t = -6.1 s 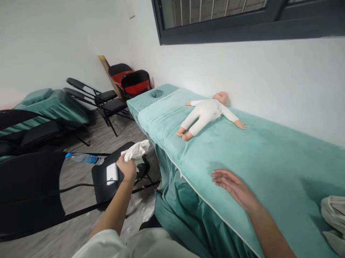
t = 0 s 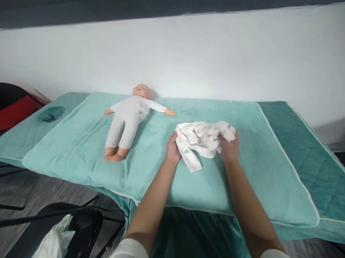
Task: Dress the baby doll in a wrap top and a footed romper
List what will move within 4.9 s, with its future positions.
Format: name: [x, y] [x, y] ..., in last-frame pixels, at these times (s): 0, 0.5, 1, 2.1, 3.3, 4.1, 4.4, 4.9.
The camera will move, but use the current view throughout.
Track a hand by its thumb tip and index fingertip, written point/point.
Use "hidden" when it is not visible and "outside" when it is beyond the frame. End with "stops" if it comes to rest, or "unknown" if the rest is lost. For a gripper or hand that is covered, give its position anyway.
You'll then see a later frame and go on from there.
printed long-sleeved baby top: [197, 140] [196, 140] [196, 141] [201, 141] [193, 146] [194, 136] stops
crumpled printed baby pants: [224, 133] [282, 159] [268, 164] [275, 167] stops
left hand: [178, 130]/[184, 129] [174, 130]/[183, 128] [180, 130]/[180, 128] [145, 139]/[152, 129] [183, 132]/[179, 123] [186, 122]/[182, 115] [186, 122]/[182, 118] [185, 123]/[182, 119]
right hand: [218, 136]/[220, 128] [280, 162]/[293, 154] [261, 173]/[278, 156] [266, 139]/[248, 131] [198, 136]/[206, 125] [200, 124]/[207, 116] [199, 124]/[207, 117] [200, 125]/[204, 119]

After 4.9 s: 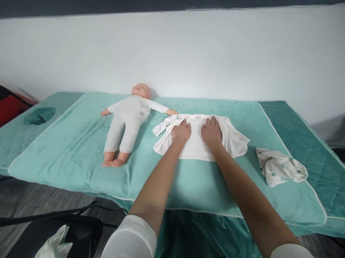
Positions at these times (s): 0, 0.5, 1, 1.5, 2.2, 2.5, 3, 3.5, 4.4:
left hand: [189, 124]/[184, 119] [187, 125]/[189, 124] [162, 136]/[156, 127] [153, 128]/[150, 121] [172, 133]/[172, 128] stops
right hand: [204, 126]/[207, 119] [194, 129]/[199, 121] [196, 129]/[201, 122] [197, 129]/[200, 123] [184, 147]/[183, 137] [225, 129]/[223, 126] [251, 125]/[250, 127] [242, 127]/[245, 121] [181, 126]/[183, 120]

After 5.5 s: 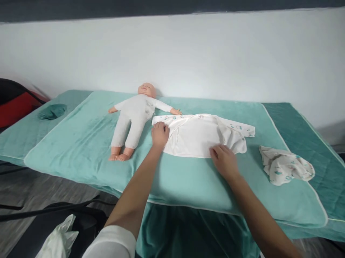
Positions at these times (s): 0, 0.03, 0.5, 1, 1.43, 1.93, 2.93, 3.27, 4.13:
printed long-sleeved baby top: [199, 135] [199, 136] [198, 136] [195, 136] [195, 136] [195, 136] [195, 136] [195, 136] [187, 139]
baby doll: [136, 112] [136, 112] [136, 112] [136, 112] [136, 112] [137, 114] [206, 130] [209, 130] [210, 131]
left hand: [166, 127]/[167, 127] [166, 127]/[167, 127] [166, 126]/[167, 127] [166, 128]/[167, 127] [128, 122]/[123, 115] [124, 113]/[134, 118] [194, 127]/[197, 130] [188, 126]/[191, 130] [170, 123]/[170, 123]
right hand: [211, 149]/[210, 153] [214, 151]/[214, 156] [203, 137]/[205, 130] [200, 127]/[210, 121] [159, 117]/[162, 110] [144, 94]/[150, 90] [209, 106]/[212, 101] [181, 119]/[182, 114] [179, 118]/[185, 118]

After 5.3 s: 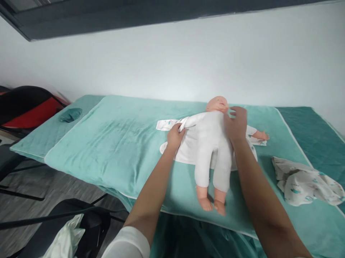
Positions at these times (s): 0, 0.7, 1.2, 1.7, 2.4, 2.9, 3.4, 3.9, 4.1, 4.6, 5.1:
printed long-sleeved baby top: [190, 143] [192, 142] [189, 139] [200, 141] [211, 141] [215, 142] [223, 144] [224, 143] [227, 140] [220, 136] [202, 136]
baby doll: [213, 136] [212, 135] [206, 136] [206, 136] [206, 136] [206, 136] [201, 136] [198, 137] [197, 136] [200, 140] [200, 140]
left hand: [185, 128]/[183, 126] [193, 119]/[193, 121] [191, 117]/[192, 115] [204, 120]/[208, 119] [204, 128]/[205, 122] [225, 122]/[226, 118] [223, 121]/[229, 118] [216, 119]/[223, 117] [214, 121]/[220, 120] [223, 118]/[227, 116] [179, 126]/[181, 120]
right hand: [227, 115]/[228, 109] [227, 123]/[231, 117] [219, 127]/[221, 118] [218, 127]/[215, 119] [231, 124]/[228, 122] [244, 123]/[245, 121] [257, 131]/[261, 125] [247, 122]/[241, 129] [260, 118]/[255, 125] [234, 133]/[225, 120] [235, 132]/[227, 125]

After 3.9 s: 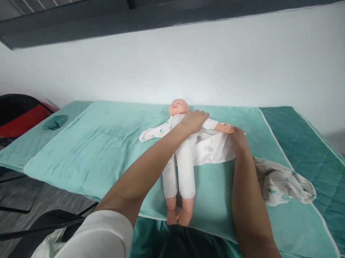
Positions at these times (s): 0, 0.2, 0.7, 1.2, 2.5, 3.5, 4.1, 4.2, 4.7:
printed long-sleeved baby top: [208, 145] [210, 142] [199, 140] [184, 140] [186, 138] [186, 139] stops
left hand: [197, 123]/[205, 120] [195, 124]/[202, 123] [203, 121]/[207, 119] [162, 130]/[164, 124] [138, 138]/[140, 132] stops
right hand: [228, 125]/[223, 131] [239, 120]/[235, 127] [208, 136]/[202, 123] [209, 136]/[203, 128] [206, 163]/[207, 157] [199, 175]/[196, 175] [193, 174]/[192, 177] [192, 175]/[191, 178] [198, 172]/[195, 164]

